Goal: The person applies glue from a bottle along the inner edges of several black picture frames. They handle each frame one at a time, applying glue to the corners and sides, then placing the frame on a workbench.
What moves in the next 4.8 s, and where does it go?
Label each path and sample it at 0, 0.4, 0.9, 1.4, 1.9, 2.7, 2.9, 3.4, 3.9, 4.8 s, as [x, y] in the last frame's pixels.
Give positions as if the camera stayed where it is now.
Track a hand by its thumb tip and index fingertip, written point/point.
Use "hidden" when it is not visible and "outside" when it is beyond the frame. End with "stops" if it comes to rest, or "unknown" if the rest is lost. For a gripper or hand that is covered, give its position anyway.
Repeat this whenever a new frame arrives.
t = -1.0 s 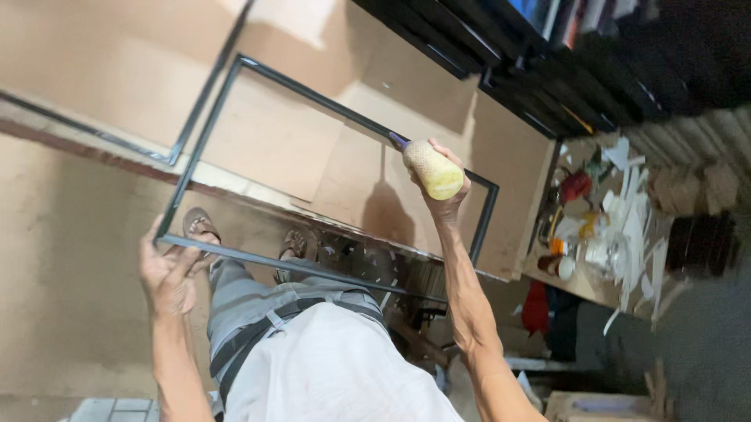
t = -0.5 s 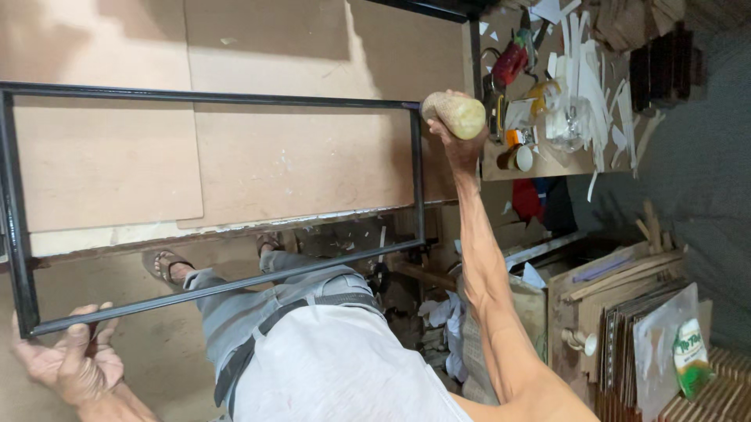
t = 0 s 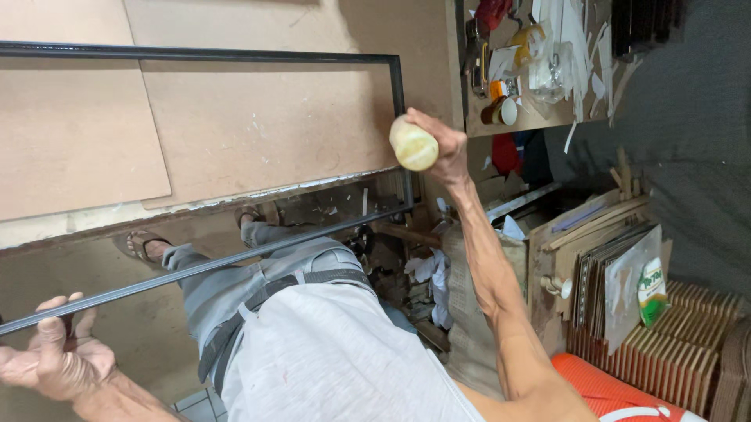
black rectangular picture frame: [194, 158] [223, 158] [193, 169] [187, 173] [186, 176] [200, 163] [213, 156] [200, 154] [189, 160] outside
glue bottle with purple nozzle: [412, 143] [428, 221] [353, 183] outside [233, 212] [451, 183] [459, 173] [468, 114] [430, 85] [430, 85]
left hand: [54, 320]/outside [47, 332]/[51, 319] [56, 314]/[9, 316] [37, 312]/outside [84, 295]/outside [25, 320]/outside [33, 319]/outside [17, 323]/outside [10, 321]/outside outside
right hand: [402, 143]/[411, 110] [421, 224]/[427, 198] [362, 202]/[354, 170] [35, 241]/[9, 193] [253, 217]/[242, 178] [429, 200]/[432, 174] [440, 185]/[445, 169] [479, 112]/[448, 101] [438, 88]/[413, 80] [328, 112]/[318, 115]

